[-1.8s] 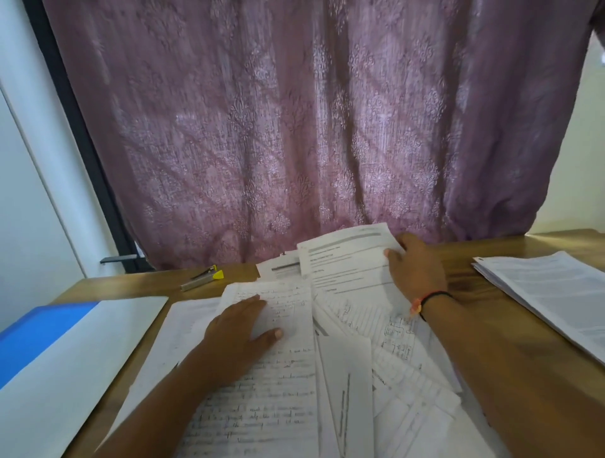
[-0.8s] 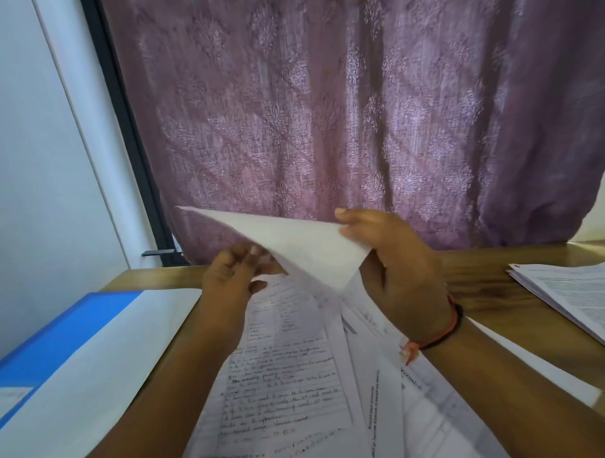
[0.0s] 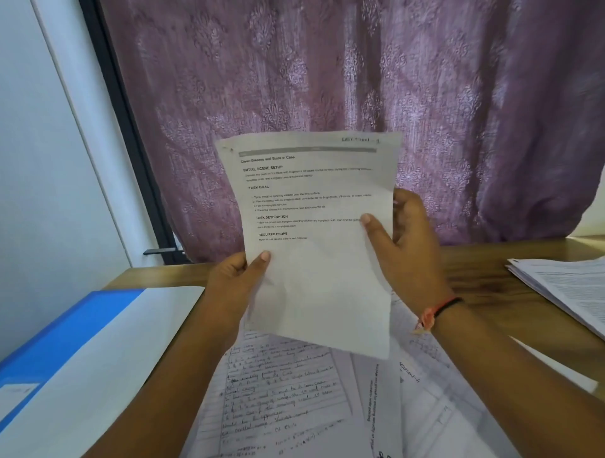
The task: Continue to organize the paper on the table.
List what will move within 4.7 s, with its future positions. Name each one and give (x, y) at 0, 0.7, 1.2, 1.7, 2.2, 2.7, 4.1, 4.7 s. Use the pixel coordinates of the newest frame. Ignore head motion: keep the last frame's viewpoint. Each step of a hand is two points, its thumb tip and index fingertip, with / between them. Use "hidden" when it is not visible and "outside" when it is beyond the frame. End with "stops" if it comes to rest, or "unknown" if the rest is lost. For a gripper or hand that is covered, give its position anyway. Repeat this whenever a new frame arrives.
printed sheet with bold headings: (317, 241) (311, 323) (307, 322) (267, 282) (255, 279) (249, 276) (302, 326) (303, 327)
pile of loose handwritten and printed papers: (336, 397) (336, 397) (336, 397) (358, 375) (355, 375) (355, 379) (387, 381) (395, 380)
left hand: (267, 251)/(272, 250) (276, 290)/(276, 288) (275, 294)/(275, 293) (245, 283)/(247, 284) (244, 295)/(250, 285) (236, 297)/(245, 280) (267, 296)/(268, 296) (272, 296)/(271, 295)
right hand: (364, 215)/(377, 195) (364, 317)/(387, 334) (366, 323)/(385, 328) (395, 311)/(408, 292) (367, 314)/(373, 300) (374, 317)/(372, 291) (352, 310)/(371, 292) (362, 303)/(390, 287)

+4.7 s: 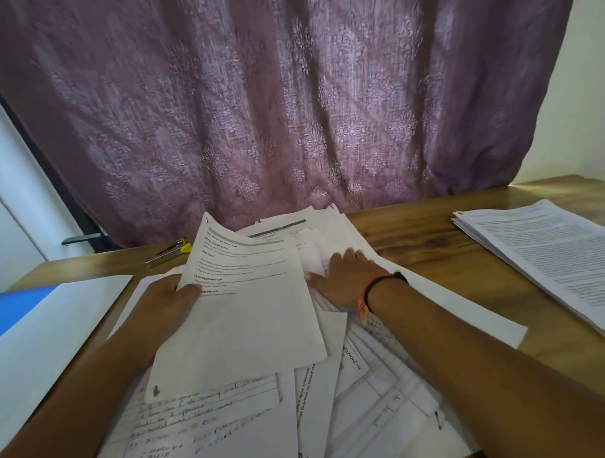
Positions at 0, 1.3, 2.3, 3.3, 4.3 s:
right hand: (305, 273)/(337, 253) (330, 269)/(348, 258) (322, 272)/(327, 265) (314, 275)/(318, 258) (310, 276)/(331, 245)

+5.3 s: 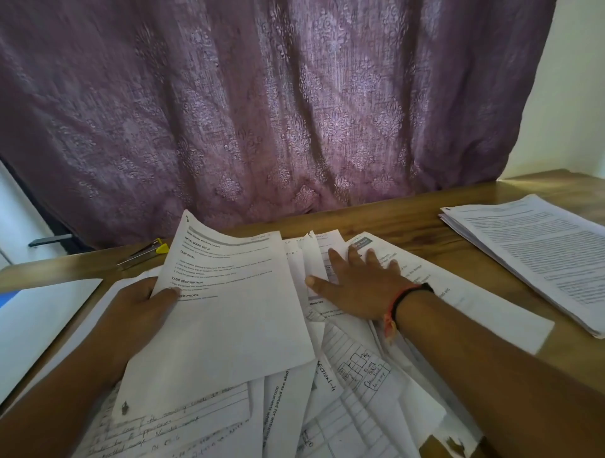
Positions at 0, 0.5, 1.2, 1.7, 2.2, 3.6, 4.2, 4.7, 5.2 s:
printed sheet with bold headings: (222, 312) (221, 309) (219, 305) (217, 307) (214, 305) (219, 308) (218, 305) (216, 291) (198, 258)
printed sheet with gray header and corner numeral: (331, 316) (331, 316) (371, 341) (373, 344) (373, 340) (373, 334) (369, 312) (361, 292) (312, 122)
pile of loose handwritten and printed papers: (317, 368) (281, 376) (286, 402) stops
right hand: (307, 278)/(329, 251) (340, 249)/(346, 264) (347, 271)/(348, 265) (344, 263)/(341, 263) (358, 280)/(347, 272) (367, 241)/(382, 234) (354, 258)/(358, 248) (354, 264)/(350, 238) (381, 173)/(374, 128)

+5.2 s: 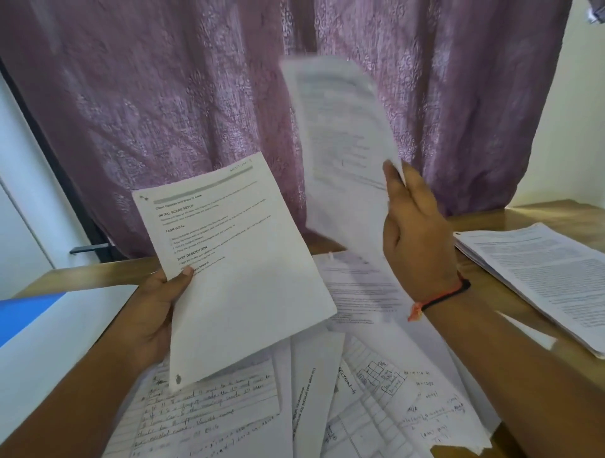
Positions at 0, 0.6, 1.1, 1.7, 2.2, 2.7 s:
printed sheet with bold headings: (232, 269) (241, 269) (260, 282) (260, 321) (216, 262) (218, 272)
printed sheet with gray header and corner numeral: (345, 161) (328, 226) (337, 266) (336, 328) (266, 286) (259, 304)
pile of loose handwritten and printed papers: (317, 368) (317, 368) (317, 368) (317, 368) (323, 347) (314, 360)
left hand: (194, 267)/(204, 252) (194, 264)/(204, 253) (207, 270)/(217, 259) (214, 286)/(220, 291) (192, 279)/(199, 280) (199, 285)/(204, 285)
right hand: (398, 200)/(393, 164) (348, 242)/(380, 191) (319, 262)/(338, 228) (325, 309)/(337, 299) (321, 304)/(338, 298) (306, 316)/(303, 293)

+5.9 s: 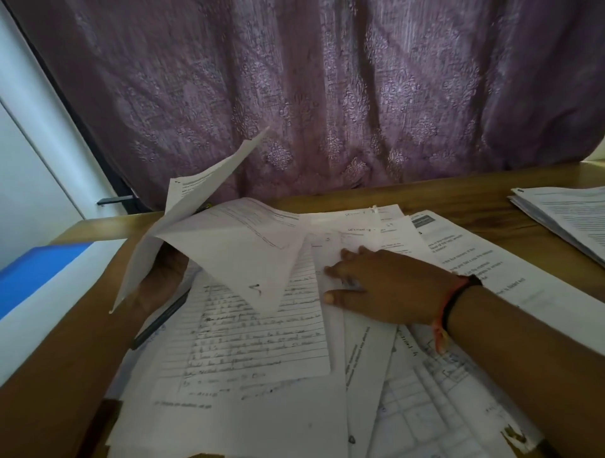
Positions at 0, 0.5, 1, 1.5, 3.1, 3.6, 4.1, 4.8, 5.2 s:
printed sheet with bold headings: hidden hidden (199, 212) (181, 196) hidden hidden (232, 234) (274, 273) (281, 289)
printed sheet with gray header and corner numeral: hidden hidden (258, 241) (244, 205) hidden hidden (291, 279) (356, 303) (364, 324)
printed sheet with dark header stripe: hidden hidden hidden hidden hidden hidden (299, 222) (354, 264) (359, 281)
pile of loose handwritten and printed papers: (326, 330) (333, 326) (328, 338) (318, 341) (335, 335) (318, 337) (358, 375) stops
right hand: (320, 296)/(317, 263) (348, 282)/(351, 255) (326, 294)/(320, 251) (326, 297)/(324, 254) (325, 286)/(325, 246) (322, 283)/(317, 252) (342, 255)/(334, 260) (354, 250)/(355, 254) (355, 255)/(359, 247)

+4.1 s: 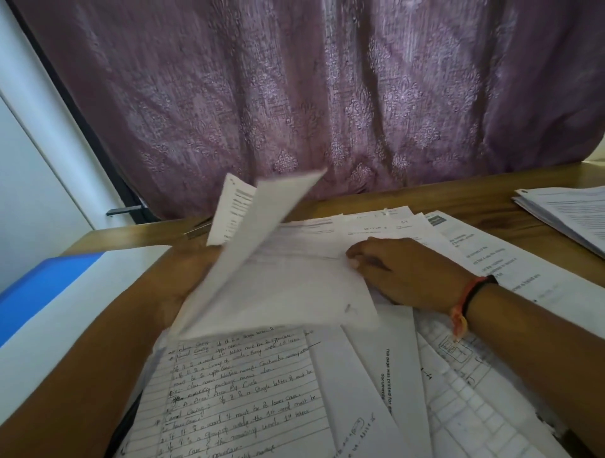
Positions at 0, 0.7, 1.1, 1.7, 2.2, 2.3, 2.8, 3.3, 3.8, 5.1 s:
printed sheet with bold headings: (244, 241) (285, 278) (293, 294) (296, 276) (298, 278) (299, 275) (301, 284) (301, 279) (291, 276) (279, 240)
printed sheet with gray header and corner numeral: (302, 283) (367, 306) (376, 327) (383, 311) (383, 311) (384, 312) (389, 313) (385, 310) (381, 309) (347, 331)
printed sheet with dark header stripe: (310, 227) (365, 267) (370, 283) (379, 287) (376, 277) (376, 278) (378, 277) (373, 265) (369, 260) (342, 179)
printed sheet with handwritten section label: hidden hidden hidden hidden hidden hidden (381, 213) (390, 196) (402, 188) (417, 178)
left hand: (233, 246)/(240, 250) (241, 255)/(245, 249) (249, 256)/(244, 253) (248, 245)/(254, 243) (251, 254)/(256, 248) (254, 253)/(259, 246) (257, 254)/(264, 250) (253, 252)/(261, 250) (249, 251)/(259, 242) (230, 226)/(237, 209)
right hand: (353, 259)/(345, 263) (365, 253)/(365, 257) (366, 258)/(368, 250) (364, 253)/(361, 235) (396, 226)/(401, 223) (399, 227)/(412, 230) (385, 222)/(395, 202) (393, 212)/(398, 203) (404, 207)/(403, 188) (452, 148)/(444, 133)

